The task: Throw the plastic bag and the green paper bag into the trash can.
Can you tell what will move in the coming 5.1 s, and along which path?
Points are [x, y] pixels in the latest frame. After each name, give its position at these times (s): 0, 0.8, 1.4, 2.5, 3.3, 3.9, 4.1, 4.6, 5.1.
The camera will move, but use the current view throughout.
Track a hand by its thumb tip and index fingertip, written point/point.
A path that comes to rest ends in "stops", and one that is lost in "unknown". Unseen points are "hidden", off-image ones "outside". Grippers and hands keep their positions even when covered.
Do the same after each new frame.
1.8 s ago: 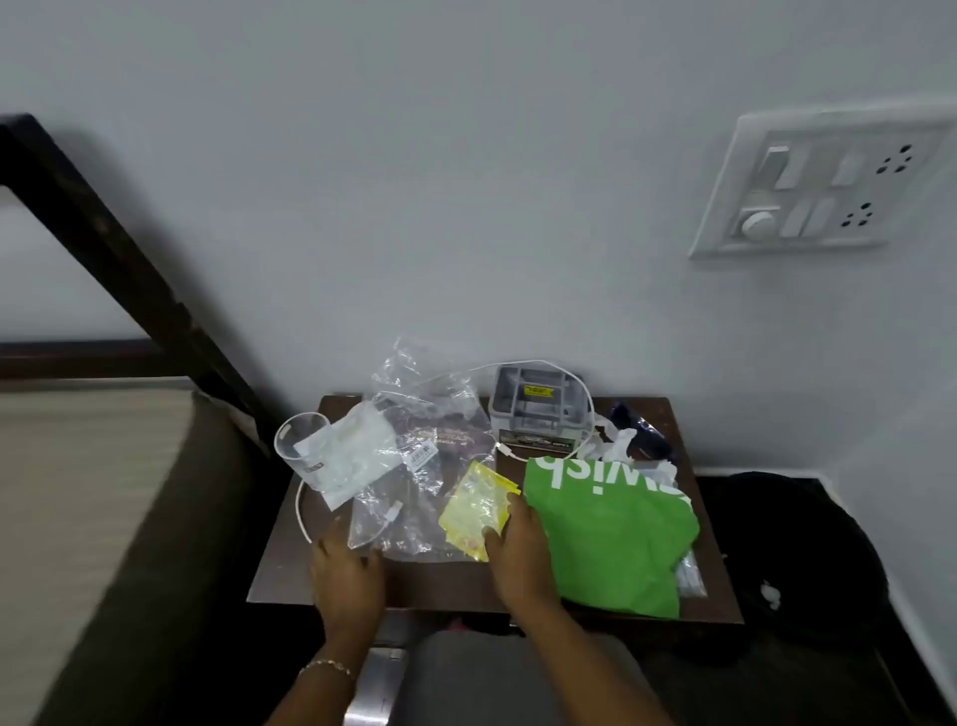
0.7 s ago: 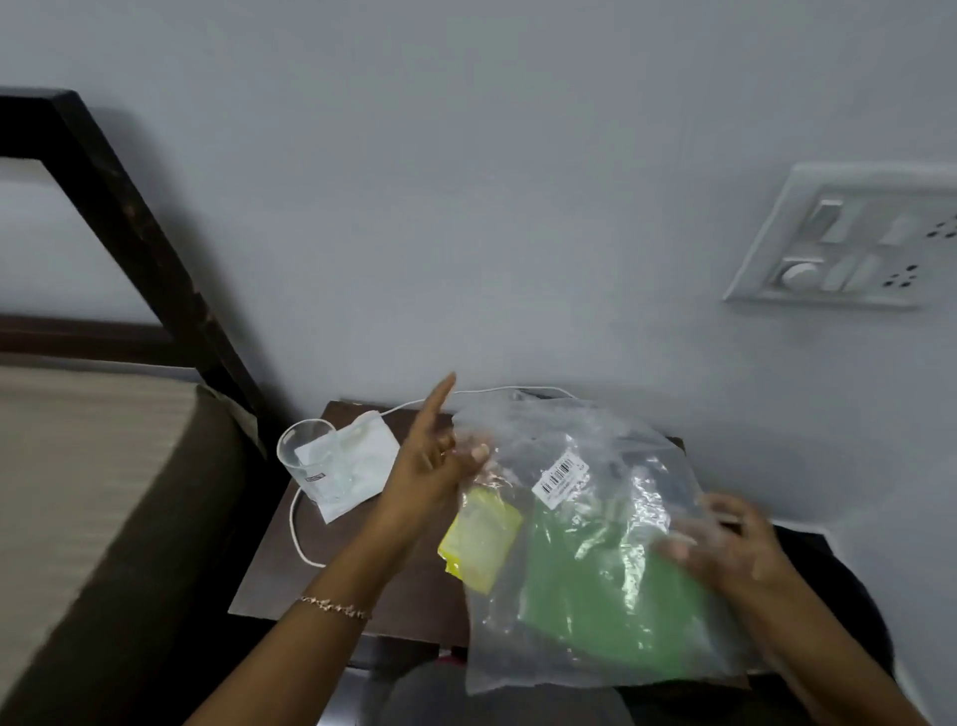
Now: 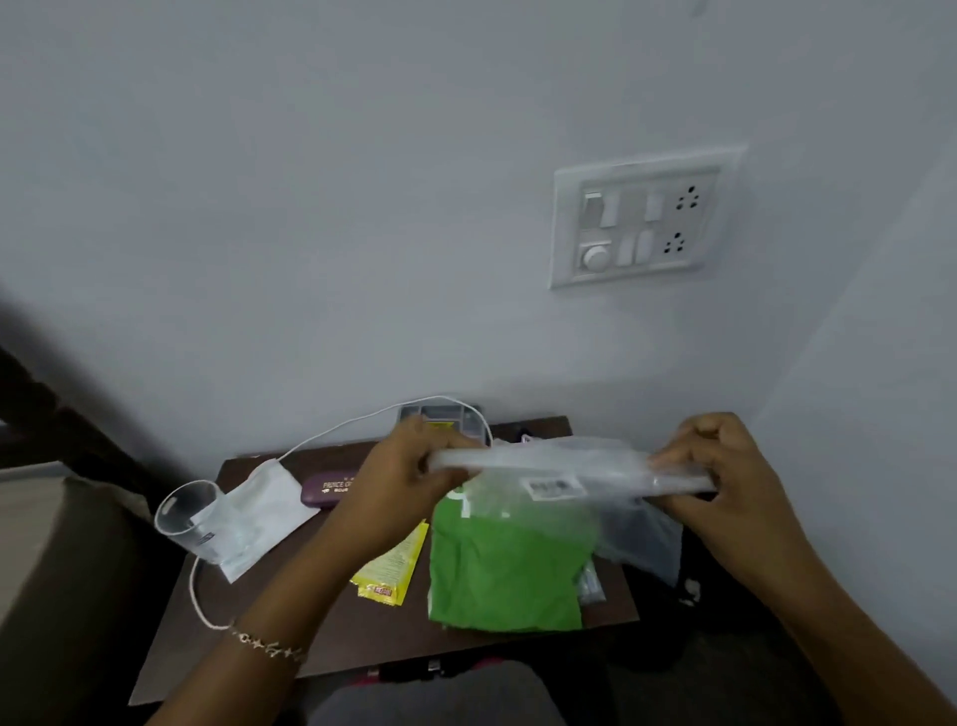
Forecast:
clear plastic bag: [576, 486] [724, 576] [698, 554] [694, 571] [694, 571] [694, 571] [694, 571] hidden hidden
green paper bag: [505, 566] [505, 566] [505, 566] [513, 556] [533, 533] [730, 540] [755, 524] [707, 545] [707, 545]
left hand: [481, 462]/[489, 444] [673, 564]/[657, 538] [631, 538]/[616, 491] [443, 555]/[446, 544] [445, 536]/[448, 532] [639, 523]/[647, 511] [658, 505]/[654, 485] [644, 545]/[646, 521] [516, 545]/[513, 520]
right hand: [630, 493]/[643, 474] [779, 580]/[809, 562] [751, 583]/[761, 595] [573, 562]/[584, 546] [599, 546]/[595, 531] [792, 571]/[790, 553] [813, 563]/[814, 553] [747, 642]/[729, 636] [659, 546]/[655, 550]

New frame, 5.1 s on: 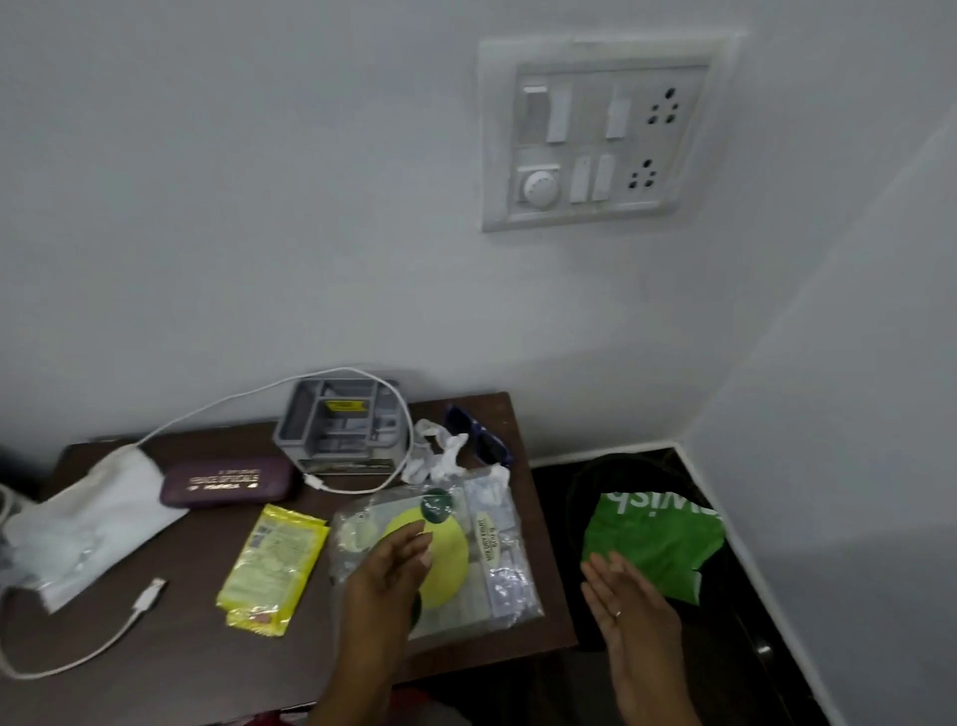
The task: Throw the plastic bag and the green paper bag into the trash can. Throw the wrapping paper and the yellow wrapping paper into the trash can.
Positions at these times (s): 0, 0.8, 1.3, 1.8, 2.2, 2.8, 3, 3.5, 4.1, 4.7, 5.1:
clear Premia wrapper with yellow and green circles: [437, 561] [415, 591] [425, 565] [531, 528] [701, 498] [640, 537] [640, 537] [642, 548] stops
yellow wrapper: [274, 569] [274, 569] [274, 569] [274, 569] [274, 569] [274, 569] [274, 569] [274, 569] [289, 561] [301, 552] [396, 544]
left hand: [427, 560]/[426, 529] [332, 620]/[344, 608] [314, 587]/[323, 576] [427, 530]/[435, 521] [607, 498]/[599, 461] [588, 538]/[569, 501] [572, 545]/[554, 504] [305, 581]/[293, 537] [231, 576]/[225, 562] [251, 587]/[265, 585] [355, 588]/[362, 581]
right hand: [603, 557]/[599, 558] [504, 612]/[498, 588] [531, 604]/[528, 585] [631, 573]/[649, 541] [814, 552]/[827, 534] [696, 616]/[704, 602] [681, 612]/[686, 600] [496, 598]/[497, 573] [278, 620]/[299, 580] [303, 607]/[302, 591] [403, 604]/[405, 585]

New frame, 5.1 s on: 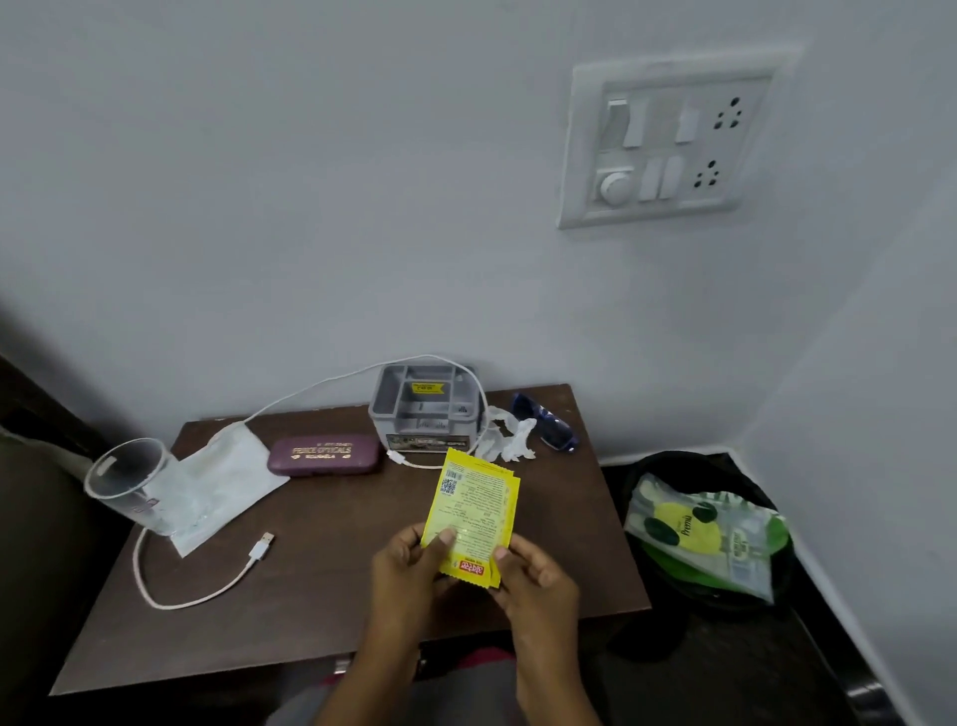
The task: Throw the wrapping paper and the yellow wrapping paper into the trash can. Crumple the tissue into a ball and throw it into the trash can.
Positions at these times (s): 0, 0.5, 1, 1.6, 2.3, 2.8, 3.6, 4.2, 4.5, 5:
yellow wrapper: [471, 516] [571, 535] [678, 513] stops
crumpled white tissue: [505, 436] [505, 436] [505, 436] [505, 436] [507, 452] [526, 545] [697, 493] [672, 503] stops
left hand: [452, 534]/[457, 530] [576, 543]/[580, 538] [677, 535]/[677, 517] [522, 517]/[519, 499] [464, 522]/[462, 503] [527, 525]/[526, 507] [721, 496]/[692, 473] [606, 506]/[619, 494] [378, 516]/[395, 499] [163, 627]/[131, 636]
right hand: [493, 553]/[496, 535] [621, 567]/[626, 553] [728, 550]/[722, 549] [659, 500]/[660, 495] [506, 467]/[500, 464] [524, 543]/[513, 540] [737, 492]/[723, 483] [695, 516]/[687, 500] [569, 495]/[562, 478] [249, 620]/[229, 560]

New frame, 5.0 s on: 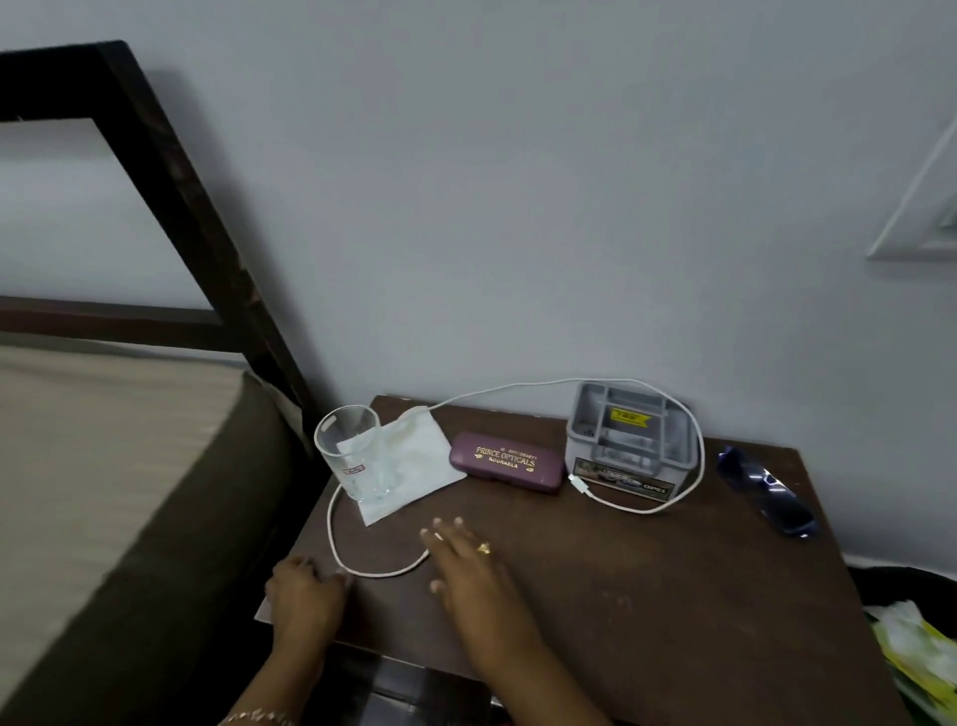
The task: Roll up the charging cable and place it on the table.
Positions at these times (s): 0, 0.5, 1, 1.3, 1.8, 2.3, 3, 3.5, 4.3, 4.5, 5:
white charging cable: [523, 383] [522, 384] [475, 356] [480, 332] [492, 446] [485, 425] [584, 481] [550, 471] [614, 508] [624, 507] [619, 536]
left hand: [341, 589]/[313, 586] [326, 515]/[332, 529] [263, 383]/[283, 375] [371, 393]/[392, 372] [500, 582]/[513, 566] [514, 565]/[516, 513] [560, 550]/[592, 534] [520, 459]/[523, 465] [594, 443]/[615, 443] [641, 402]/[644, 382] [659, 491]/[688, 454]
right hand: [425, 616]/[415, 547] [391, 621]/[395, 616] [389, 594]/[389, 530] [527, 510]/[517, 490] [662, 581]/[655, 563] [597, 574]/[574, 551] [595, 551]/[572, 512] [650, 502]/[632, 498] [698, 564]/[683, 564] [699, 567]/[684, 568] [710, 574]/[695, 556]

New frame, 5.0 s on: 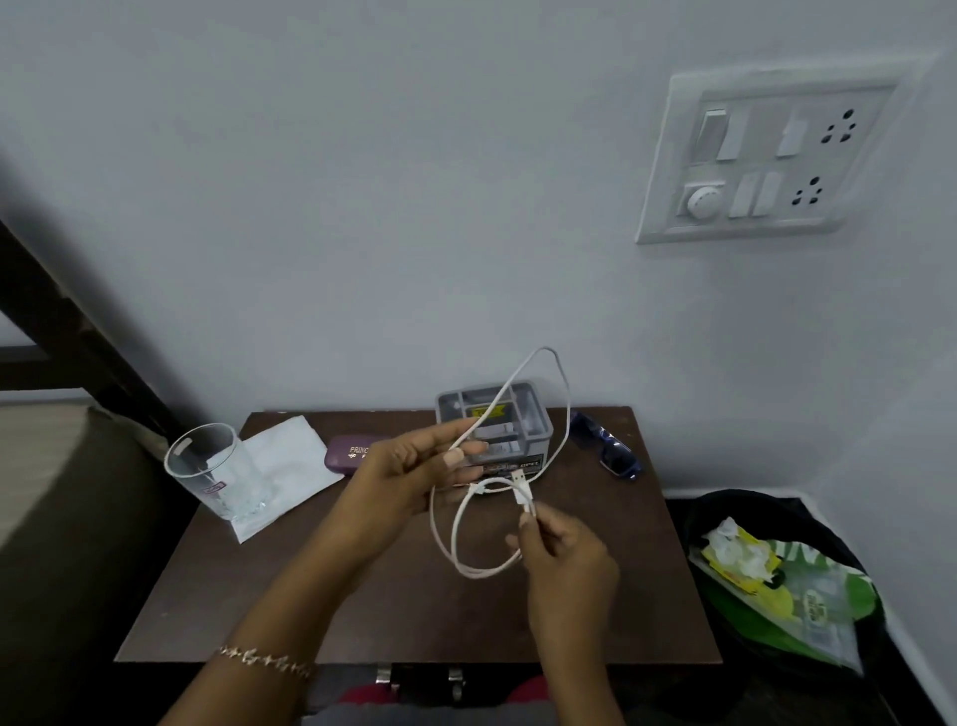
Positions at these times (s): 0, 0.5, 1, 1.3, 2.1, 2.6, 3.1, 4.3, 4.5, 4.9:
white charging cable: [486, 506] [466, 522] [455, 537] [449, 539] [450, 541] [484, 465] [478, 487] [418, 536] [432, 533] [443, 503]
left hand: [462, 453]/[482, 418] [452, 512]/[477, 452] [464, 521]/[482, 477] [452, 513]/[476, 492] [456, 493]/[475, 481] [439, 578]/[472, 616] [419, 496]/[439, 474] [416, 473]/[372, 548] [425, 493]/[390, 556] [413, 465]/[454, 483]
right hand: [528, 518]/[515, 505] [505, 510]/[499, 485] [483, 517]/[474, 510] [483, 520]/[479, 464] [470, 519]/[459, 498] [519, 480]/[520, 461] [515, 492]/[519, 480] [430, 540]/[481, 433] [436, 537]/[457, 460] [461, 509]/[484, 475]

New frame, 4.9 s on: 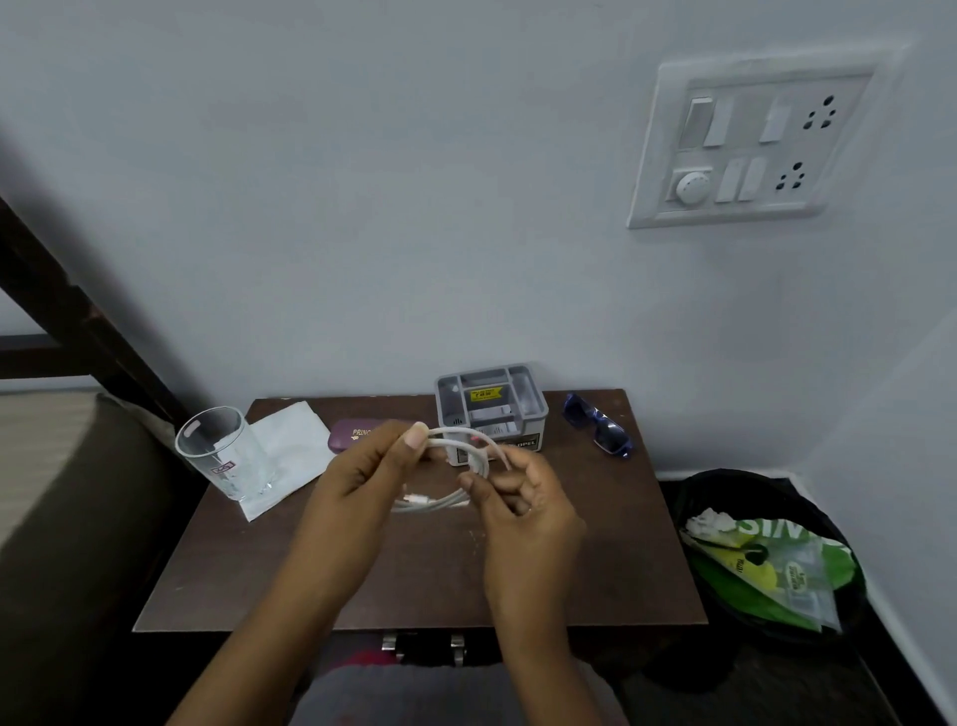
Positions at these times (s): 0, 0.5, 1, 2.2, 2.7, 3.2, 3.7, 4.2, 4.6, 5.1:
white charging cable: [446, 469] [435, 476] [465, 459] [436, 490] [436, 493] [416, 502] [414, 521] [431, 516] [432, 502] [432, 488]
left hand: [417, 430]/[455, 449] [400, 437]/[438, 447] [352, 459]/[385, 470] [390, 466]/[426, 497] [414, 479]/[396, 463] [371, 460]/[392, 450] [371, 479]/[404, 473] [387, 466]/[416, 445] [387, 456]/[418, 430] [380, 466]/[401, 422]
right hand: [462, 477]/[483, 444] [463, 469]/[465, 454] [501, 466]/[496, 455] [470, 486]/[466, 488] [464, 488]/[458, 494] [454, 501]/[442, 495] [467, 486]/[443, 477] [461, 497]/[446, 484] [486, 470]/[441, 484] [492, 510]/[478, 494]

